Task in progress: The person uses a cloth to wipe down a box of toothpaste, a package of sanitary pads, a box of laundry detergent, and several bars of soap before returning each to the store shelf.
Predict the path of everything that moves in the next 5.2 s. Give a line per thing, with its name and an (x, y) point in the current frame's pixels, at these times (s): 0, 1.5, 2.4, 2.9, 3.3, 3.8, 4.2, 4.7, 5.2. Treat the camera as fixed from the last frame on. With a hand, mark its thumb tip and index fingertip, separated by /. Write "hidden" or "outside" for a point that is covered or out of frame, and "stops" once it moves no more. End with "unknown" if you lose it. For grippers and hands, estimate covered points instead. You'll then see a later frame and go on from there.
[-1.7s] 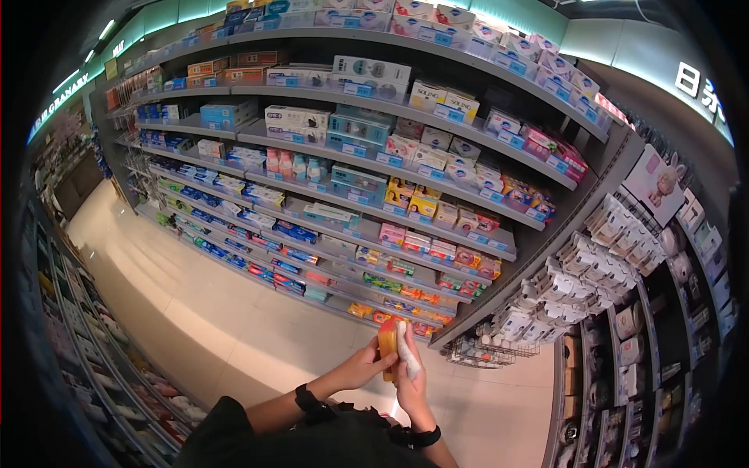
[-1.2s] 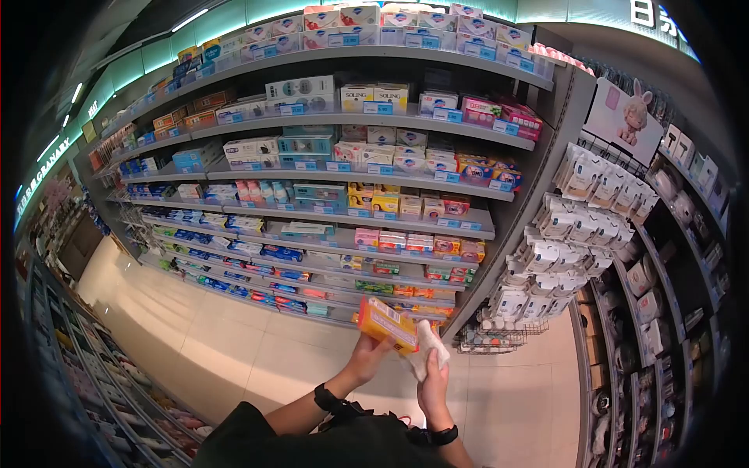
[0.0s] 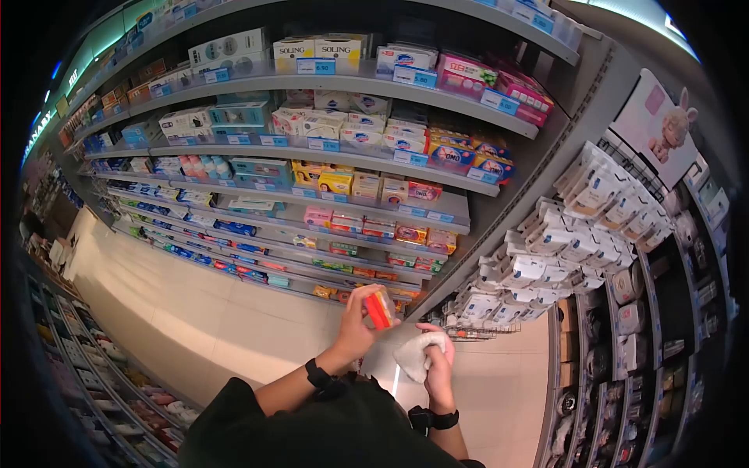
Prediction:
white cloth: (418, 352) (443, 211) (419, 242) (392, 292) (428, 267) (464, 338) (445, 391) (448, 372) (465, 336)
orange and pink soap package: (379, 309) hidden (425, 202) stops
cream wrapped soap bar: (394, 191) hidden (393, 230) (379, 260) (381, 278) (440, 348) (422, 395) (413, 366) (439, 342)
left hand: (396, 321)/(378, 289) (408, 205)/(408, 191) (396, 242)/(399, 212) (365, 235)/(394, 245) (367, 262)/(393, 268) (441, 345)/(437, 324) (437, 407)/(430, 372) (417, 360)/(408, 348) (440, 370)/(423, 325)
right hand: (426, 350)/(421, 328) (433, 206)/(443, 202) (403, 249)/(413, 217) (395, 268)/(387, 266) (429, 273)/(431, 266) (457, 353)/(457, 330) (446, 402)/(440, 385) (444, 383)/(447, 363) (463, 330)/(440, 319)

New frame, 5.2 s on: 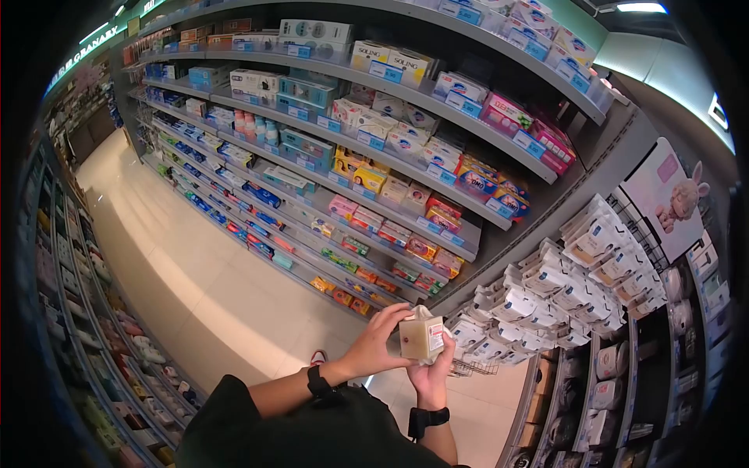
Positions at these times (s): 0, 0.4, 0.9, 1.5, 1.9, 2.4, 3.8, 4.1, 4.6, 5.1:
white cloth: (446, 340) (399, 293) (337, 266) (372, 267) (398, 255) (423, 228) (447, 233) (445, 234) (443, 248) (425, 278)
cream wrapped soap bar: (421, 336) (373, 297) (325, 254) (351, 239) (380, 221) (415, 203) hidden (418, 203) stops
left hand: (415, 361)/(412, 313) (381, 315)/(373, 276) (337, 271)/(328, 241) (358, 258)/(346, 223) (385, 242)/(379, 208) (408, 215)/(424, 199) (427, 210)/(427, 198) (407, 203)/(409, 191) (402, 203)/(411, 183) (398, 201)/(407, 179)
right hand: (445, 333)/(428, 319) (394, 296)/(397, 280) (343, 285)/(333, 259) (377, 253)/(365, 251) (400, 249)/(399, 245) (416, 223)/(426, 215) (440, 231)/(451, 215) (439, 232)/(451, 216) (437, 244)/(450, 231) (418, 273)/(433, 261)

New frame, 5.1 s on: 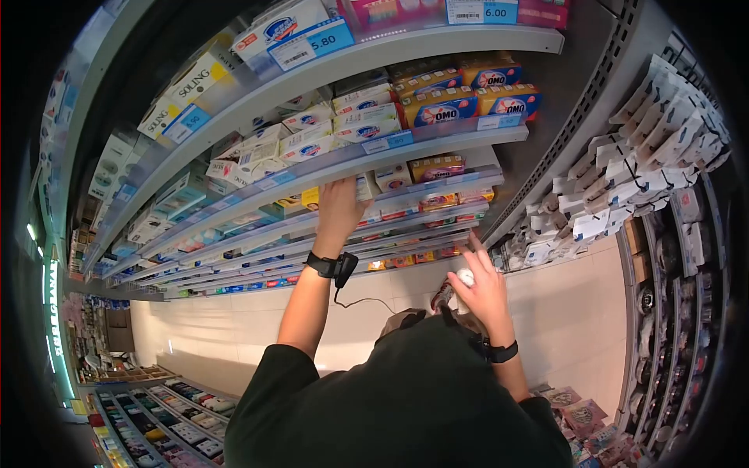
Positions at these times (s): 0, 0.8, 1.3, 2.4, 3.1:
white cloth: (465, 277) (409, 320) (426, 346) (463, 401) (419, 464)
cream wrapped soap bar: (363, 186) (396, 353) (419, 380) (456, 431) (410, 439)
left hand: (369, 199)/(356, 168) (410, 363)/(374, 349) (430, 391)/(398, 380) (473, 450)/(446, 429) (419, 442)/(398, 422)
right hand: (453, 277)/(461, 248) (414, 330)/(411, 302) (441, 356)/(427, 343) (469, 408)/(450, 404) outside

